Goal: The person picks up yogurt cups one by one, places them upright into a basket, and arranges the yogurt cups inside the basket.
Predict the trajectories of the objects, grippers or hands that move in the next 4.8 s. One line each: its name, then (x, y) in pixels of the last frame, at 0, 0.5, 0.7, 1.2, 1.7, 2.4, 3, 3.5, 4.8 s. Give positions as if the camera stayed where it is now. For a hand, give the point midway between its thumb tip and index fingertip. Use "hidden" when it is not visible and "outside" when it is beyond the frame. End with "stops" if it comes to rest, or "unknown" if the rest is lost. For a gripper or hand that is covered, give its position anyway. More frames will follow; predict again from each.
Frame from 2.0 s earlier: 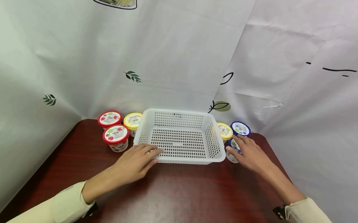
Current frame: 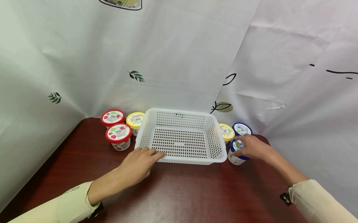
yogurt cup with blue lid: (238, 153) (240, 153) (240, 154) (240, 154) (242, 153) (240, 151) (240, 148) (234, 142) (213, 143)
right hand: (233, 149) (234, 149) (234, 149) (234, 151) (235, 151) (234, 149) (234, 147) (227, 141) (205, 141)

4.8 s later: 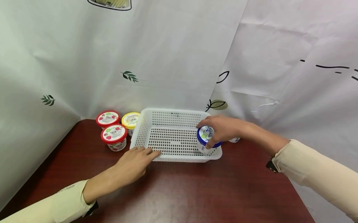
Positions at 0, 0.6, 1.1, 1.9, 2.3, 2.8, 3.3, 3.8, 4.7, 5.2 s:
yogurt cup with blue lid: (208, 140) (203, 144) (202, 146) stops
right hand: (199, 139) (194, 143) (192, 146) (191, 147) (190, 146) (192, 145) (195, 142) (205, 137) (224, 138) (228, 135)

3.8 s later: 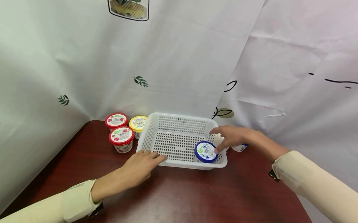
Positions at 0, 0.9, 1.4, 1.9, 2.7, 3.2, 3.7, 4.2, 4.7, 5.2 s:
right hand: (211, 144) (229, 146) (234, 143) (236, 142) (237, 137) (236, 137) (238, 139) (237, 139) (238, 141) (241, 144)

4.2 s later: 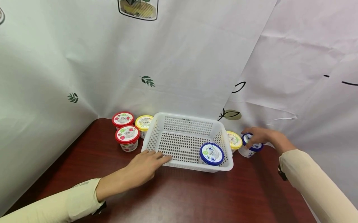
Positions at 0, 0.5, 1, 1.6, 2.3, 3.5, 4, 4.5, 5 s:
yogurt cup with blue lid: (250, 146) (251, 148) (254, 151) (255, 150) (257, 148) (248, 144) (246, 141) (241, 138) (237, 136)
right hand: (244, 142) (245, 144) (248, 147) (249, 146) (251, 143) (241, 140) (239, 137) (233, 134) (229, 131)

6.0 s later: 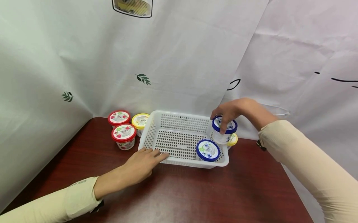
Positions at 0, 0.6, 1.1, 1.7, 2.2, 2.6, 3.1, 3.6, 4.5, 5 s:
yogurt cup with blue lid: (223, 130) (219, 129) (215, 127) (212, 128) (210, 128) (209, 130) (207, 132) stops
right hand: (215, 127) (211, 125) (206, 124) (203, 125) (201, 126) (199, 128) (198, 129) stops

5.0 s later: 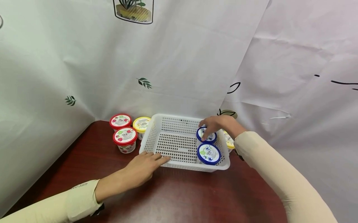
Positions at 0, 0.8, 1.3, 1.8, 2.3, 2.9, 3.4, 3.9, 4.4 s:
yogurt cup with yellow lid: (229, 142) (229, 142) (229, 142) (229, 142) (229, 142) (231, 143) (231, 144) (233, 146) (239, 149)
right hand: (198, 134) (208, 132) (217, 134) (222, 134) (225, 138) (223, 141) (222, 143) (226, 146) (235, 145)

